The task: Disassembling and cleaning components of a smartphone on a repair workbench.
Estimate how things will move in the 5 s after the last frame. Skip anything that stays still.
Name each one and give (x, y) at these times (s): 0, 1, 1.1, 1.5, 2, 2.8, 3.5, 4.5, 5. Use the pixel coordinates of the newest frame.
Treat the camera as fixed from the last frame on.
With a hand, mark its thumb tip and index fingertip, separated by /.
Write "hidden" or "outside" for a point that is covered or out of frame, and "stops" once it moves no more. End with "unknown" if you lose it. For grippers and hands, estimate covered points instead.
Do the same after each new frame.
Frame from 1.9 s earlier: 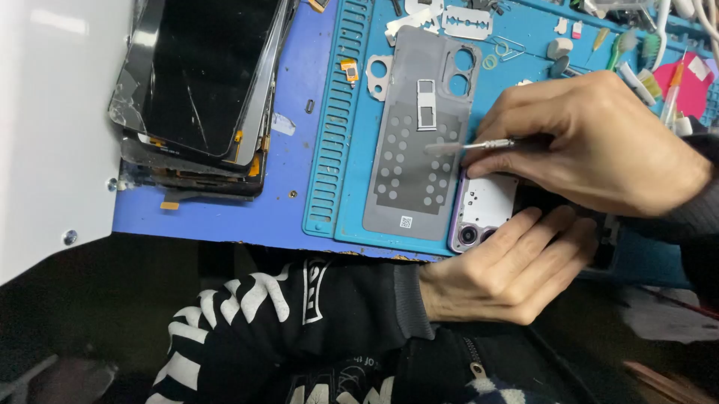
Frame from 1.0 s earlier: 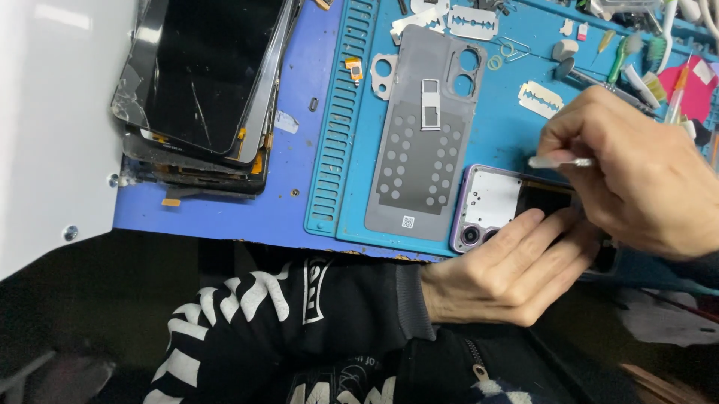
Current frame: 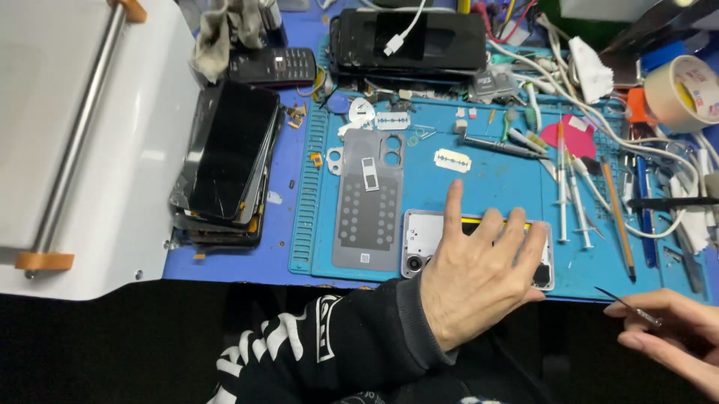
purple smartphone with back removed: (477, 250) (521, 308) (504, 301) (489, 286) (487, 286) (484, 287) (483, 288) (487, 297) (495, 304)
double-ended metal pry tool: (657, 322) (705, 274) (696, 272) (629, 258) (581, 310) (586, 304) (579, 302) (546, 233) (524, 246)
left hand: (539, 300)/(540, 223) (564, 351)/(608, 344) (538, 346)/(571, 339) (503, 325)/(522, 307) (494, 305)/(513, 290) (492, 307)/(510, 286) (489, 307)/(508, 287) (491, 314)/(514, 294) (498, 319)/(522, 300)
right hand: (633, 343)/(624, 312) (718, 245)/(666, 245) outside/(685, 246) (578, 230)/(606, 220) (531, 258)/(553, 256) (544, 260)/(537, 242) (536, 247)/(535, 241) (533, 238)/(519, 216) (531, 248)/(511, 218)

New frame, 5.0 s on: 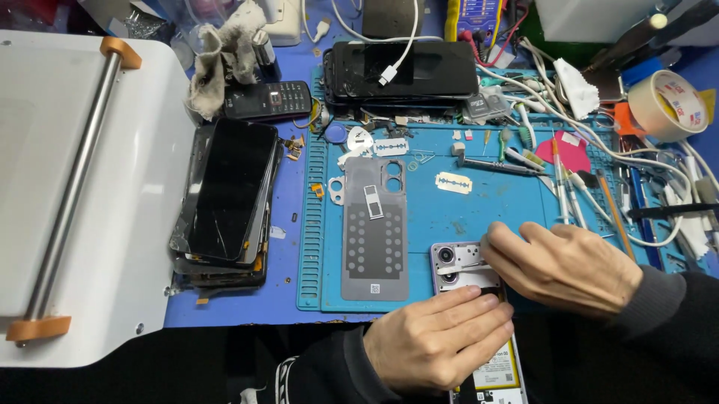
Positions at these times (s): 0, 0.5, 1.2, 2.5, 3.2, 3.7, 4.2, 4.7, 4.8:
purple smartphone with back removed: (479, 329) (479, 332) (466, 319) (466, 314) (477, 323) (477, 327) (478, 324) (475, 319) (471, 318)
double-ended metal pry tool: (506, 264) (511, 261) (629, 327) (559, 320) (565, 315) (564, 316) (572, 314) (570, 308) (562, 304)
left hand: (482, 345)/(505, 323) (484, 346)/(505, 326) (475, 336)/(495, 318) (476, 330)/(492, 311) (482, 342)/(503, 329) (480, 343)/(503, 327) (481, 342)/(504, 325) (477, 341)/(500, 319) (475, 340)/(499, 318)
right hand: (514, 265)/(491, 236) (515, 267)/(510, 249) (602, 367)/(587, 326) (522, 276)/(507, 263) (532, 284)/(529, 274) (533, 284)/(530, 275) (532, 281)/(541, 276) (533, 279)/(528, 265) (533, 279)/(522, 261)

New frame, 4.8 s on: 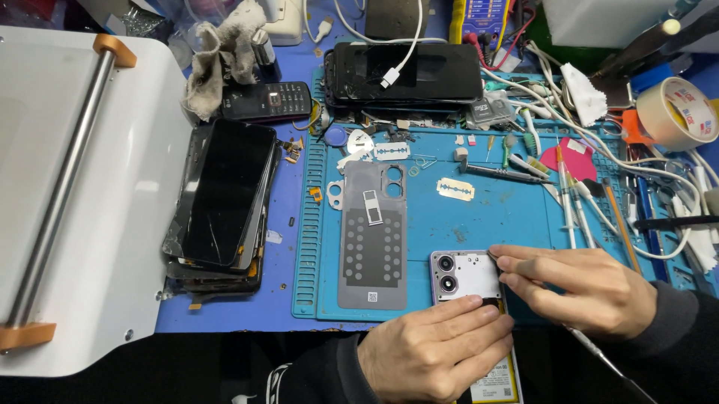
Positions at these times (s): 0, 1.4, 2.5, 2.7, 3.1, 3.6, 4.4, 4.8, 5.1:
double-ended metal pry tool: (565, 323) (573, 329) (575, 333) (571, 338) (577, 340) (575, 336) (573, 340) (560, 344) (609, 306)
left hand: (480, 359)/(503, 336) (478, 370)/(504, 341) (480, 369)/(506, 343) (480, 365)/(504, 343) (477, 359)/(498, 337) (473, 360)/(492, 336) (474, 362)/(492, 341) stops
right hand: (535, 298)/(524, 281) (534, 306)/(523, 285) (538, 307)/(523, 287) (533, 304)/(518, 288) (529, 304)/(518, 289) (529, 301)/(517, 290) (526, 305)/(514, 291) (517, 306)/(508, 296) (558, 282)/(567, 276)

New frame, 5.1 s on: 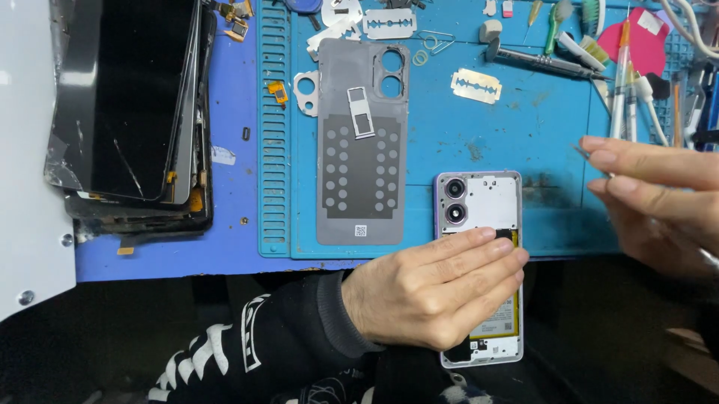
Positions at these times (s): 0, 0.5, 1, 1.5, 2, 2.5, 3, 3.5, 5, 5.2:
purple smartphone with back removed: (480, 268) (498, 290) (495, 298) (487, 284) (495, 289) (496, 287) (498, 291) (496, 288) (479, 273) (480, 274)
double-ended metal pry tool: (663, 227) (563, 165) (581, 245) (645, 209) outside (710, 152) (684, 166) (706, 176) (601, 254) (621, 258)
left hand: (489, 291)/(514, 270) (498, 318)/(532, 291) (497, 319)/(533, 297) (482, 305)/(525, 283) (497, 302)/(531, 284) (500, 307)/(533, 287) (503, 310)/(534, 289) (498, 305)/(531, 286) (485, 296)/(510, 273) (485, 296)/(510, 273)
right hand: (599, 194)/(617, 188) (521, 189)/(515, 160) (575, 261)/(577, 249) unknown

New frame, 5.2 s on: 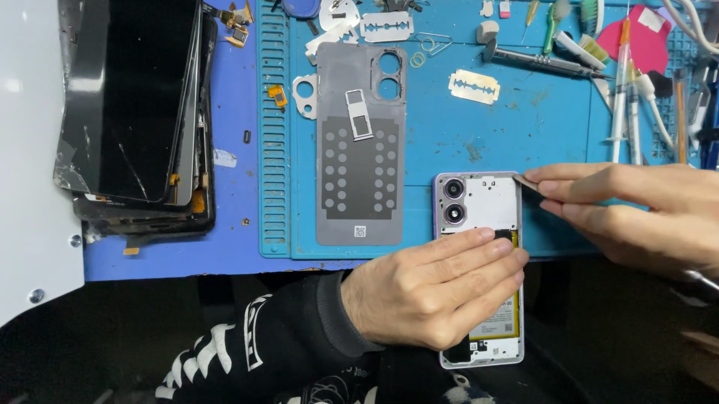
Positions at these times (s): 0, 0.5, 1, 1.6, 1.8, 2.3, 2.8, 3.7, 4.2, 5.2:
double-ended metal pry tool: (631, 252) (602, 231) (630, 218) (636, 224) (597, 225) (628, 226) (598, 225) (626, 203) (590, 205) (601, 201)
right hand: (567, 220)/(556, 206) (536, 211)/(545, 205) (543, 205)/(551, 199) (561, 208)/(560, 205) (535, 208)/(535, 201) (555, 207)/(561, 201) (543, 211)/(539, 204) (549, 191)/(549, 195) (538, 205)/(534, 199) (536, 198)/(535, 199)

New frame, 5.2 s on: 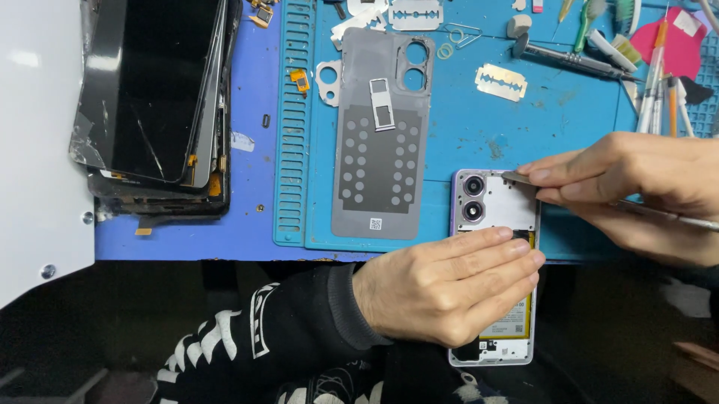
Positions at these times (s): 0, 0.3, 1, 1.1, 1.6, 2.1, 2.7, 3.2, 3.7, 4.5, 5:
double-ended metal pry tool: (629, 206) (636, 199) (669, 205) (648, 208) (660, 214) (638, 212) (641, 209) (656, 203) (633, 208) (558, 138) (521, 167)
left hand: (500, 288)/(528, 271) (502, 288)/(531, 272) (505, 289)/(540, 274) (507, 289)/(543, 274) (508, 290)/(539, 276) (507, 291)/(541, 273) (505, 292)/(540, 271) (498, 285)/(531, 268) (500, 285)/(529, 268) (503, 288)/(537, 270) (503, 284)/(543, 270)
right hand: (559, 201)/(559, 202) (564, 198)/(568, 196) (565, 196)/(577, 190) (554, 198)/(561, 185) (564, 203)/(566, 194) (548, 199)/(554, 188) (551, 201)/(556, 189) (558, 204)/(563, 193) (563, 190)/(577, 191) (499, 175)/(496, 149) (508, 172)/(501, 139)

